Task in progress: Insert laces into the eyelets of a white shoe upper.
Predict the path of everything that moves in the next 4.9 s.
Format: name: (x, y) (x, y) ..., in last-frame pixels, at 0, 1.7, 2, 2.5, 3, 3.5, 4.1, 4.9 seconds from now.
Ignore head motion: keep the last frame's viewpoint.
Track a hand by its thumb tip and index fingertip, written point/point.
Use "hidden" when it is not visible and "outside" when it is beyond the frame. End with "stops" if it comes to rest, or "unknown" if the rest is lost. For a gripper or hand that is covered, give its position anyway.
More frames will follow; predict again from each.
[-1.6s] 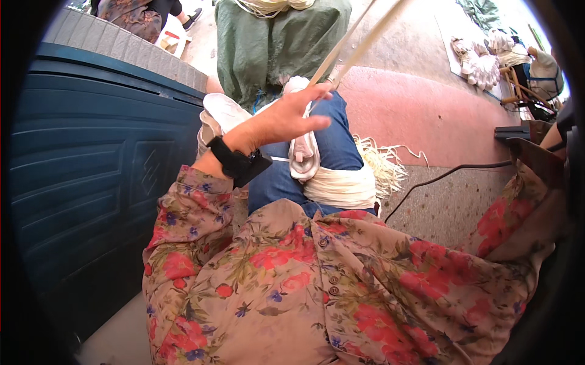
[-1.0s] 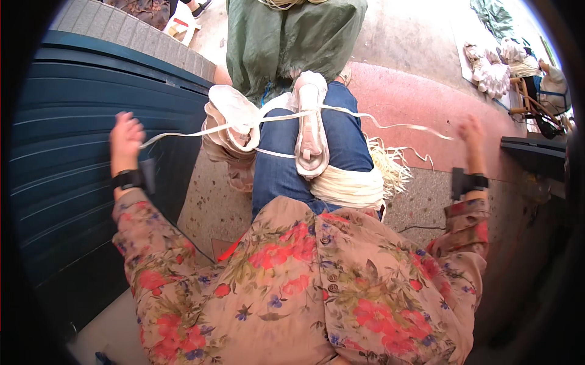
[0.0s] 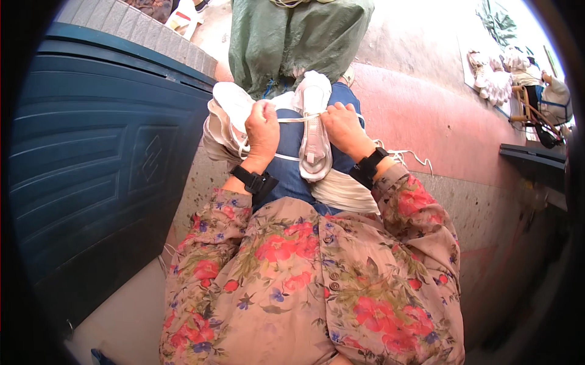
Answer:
flat cream shoelace: (304, 119) (337, 111) (341, 109) (320, 106) (377, 115) (329, 122) (354, 127) (352, 128)
left hand: (273, 107)/(274, 110) (320, 94)/(318, 94) (324, 112)/(324, 106) (331, 88)/(331, 84) (309, 104)/(311, 102) (314, 117)/(317, 112) (299, 122)/(303, 116) (315, 102)/(314, 100)
right hand: (328, 122)/(327, 121) (329, 126)/(327, 124) (326, 126)/(325, 123) (324, 129)/(324, 126) (543, 108)/(537, 104) (326, 124)/(326, 118) (324, 147)/(332, 152) (326, 137)/(329, 142)

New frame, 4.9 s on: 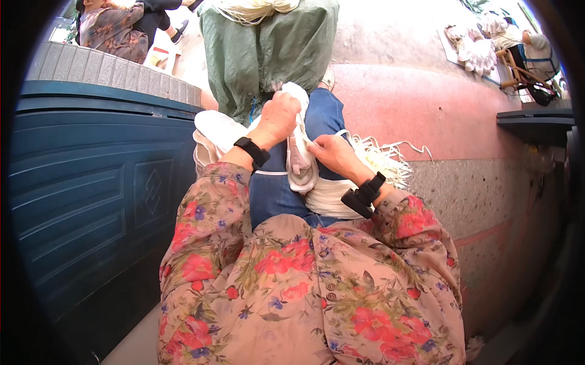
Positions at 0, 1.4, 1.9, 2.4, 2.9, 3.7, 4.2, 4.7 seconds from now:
white shoe upper: (299, 138) (298, 139) (298, 138) (295, 137) (300, 138) (299, 137) (298, 166) (298, 166)
flat cream shoelace: (336, 133) (339, 141) (344, 135) (292, 129) (292, 130) (352, 87) (344, 86) (310, 121)
left hand: (295, 114)/(295, 113) (283, 137)/(282, 132) (288, 141)/(289, 132) (277, 129)/(277, 122) (286, 135)/(282, 137) (283, 126)/(280, 122) (319, 146)/(319, 143) (211, 99)/(214, 105)
right hand: (311, 147)/(316, 151) (325, 171)/(335, 173) (307, 149)/(307, 136) (298, 147)/(297, 141) (304, 135)/(304, 135) unknown

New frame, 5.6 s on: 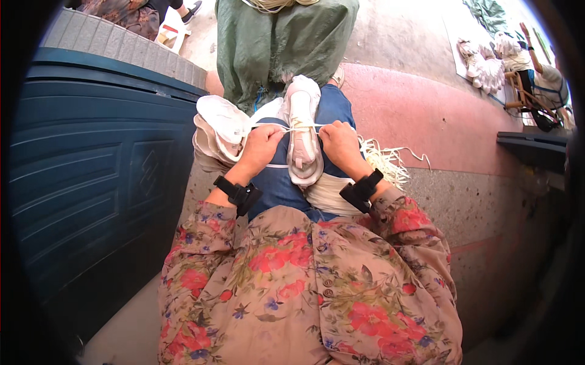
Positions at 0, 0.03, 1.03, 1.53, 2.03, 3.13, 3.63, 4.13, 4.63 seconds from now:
flat cream shoelace: (303, 128) (303, 128) (306, 124) (304, 126) (339, 124) (356, 124) (326, 124) (330, 122) (309, 125)
left hand: (280, 132)/(283, 132) (281, 133)/(284, 134) (291, 133)/(291, 134) (294, 138)/(289, 137) (324, 120)/(328, 107) (286, 123)/(290, 111) (290, 127)/(289, 121) (293, 127)/(287, 131) (273, 114)/(271, 109)
right hand: (324, 133)/(326, 136) (324, 133)/(327, 136) (320, 131)/(325, 133) (323, 136)/(327, 137) (320, 134)/(322, 132) (559, 114)/(551, 102) (306, 136)/(305, 136) (307, 132)/(309, 130) (315, 140)/(320, 141)

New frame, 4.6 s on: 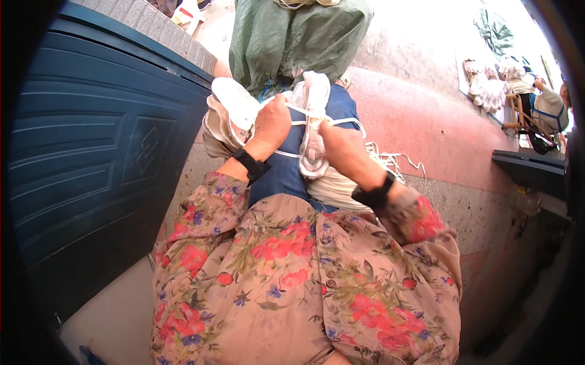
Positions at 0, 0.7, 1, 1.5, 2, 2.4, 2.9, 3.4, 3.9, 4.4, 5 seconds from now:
flat cream shoelace: (318, 120) (374, 128) (379, 134) (313, 120) (321, 120) (332, 123) (333, 124) (333, 124) (329, 124) (349, 107) (333, 94)
left hand: (284, 105)/(282, 100) (305, 109)/(305, 108) (318, 125)/(318, 126) (211, 26)/(221, 30) (289, 111)/(292, 116) (310, 127)/(308, 126) (312, 124)/(305, 125) (316, 128)/(313, 127) (315, 123)/(312, 112) (337, 120)/(333, 117) (347, 17)/(352, 25)
right hand: (323, 135)/(328, 135) (535, 173)/(533, 175) (530, 178)/(528, 180) (338, 145)/(347, 151) (327, 143)/(329, 154) (326, 144)/(329, 155) (326, 144)/(329, 156) (324, 144)/(329, 156) (334, 135)/(338, 140) (396, 90)/(390, 99) (330, 127)/(330, 127)

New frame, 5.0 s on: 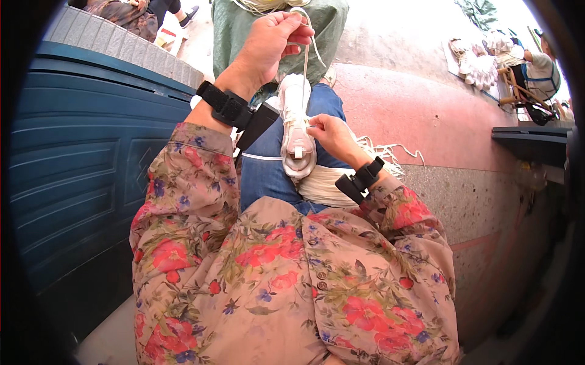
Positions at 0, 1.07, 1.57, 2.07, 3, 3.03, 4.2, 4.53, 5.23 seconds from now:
flat cream shoelace: (304, 95) (293, 121) (294, 123) (294, 125) (295, 125) (295, 125) (297, 123) (296, 124) (291, 123)
left hand: (300, 18)/(307, 24) (278, 125)/(278, 107) (262, 122)/(265, 115) (128, 138)/(130, 138) (272, 134)/(274, 137) (275, 136)/(277, 138) (283, 131)/(280, 133) (283, 134)/(279, 131) (283, 138)/(280, 132)
right hand: (310, 128)/(312, 127) (295, 126)/(295, 120) (311, 107)/(309, 111) (434, 115)/(430, 114) (330, 138)/(329, 139) (328, 139)/(328, 139) (320, 129)/(323, 133) (318, 132)/(319, 137) (308, 131)/(313, 132)

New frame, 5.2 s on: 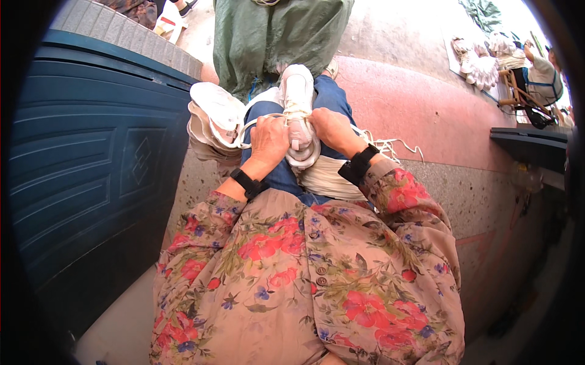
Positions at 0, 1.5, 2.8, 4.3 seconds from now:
flat cream shoelace: (295, 113) (310, 113) (318, 122) (319, 119)
left hand: (287, 128)/(283, 122) (305, 106)/(315, 95) (305, 112)/(300, 113) (280, 106)/(285, 100)
right hand: (312, 122)/(317, 124) (317, 130)/(315, 126) (337, 151)/(339, 145) (495, 107)/(485, 92)

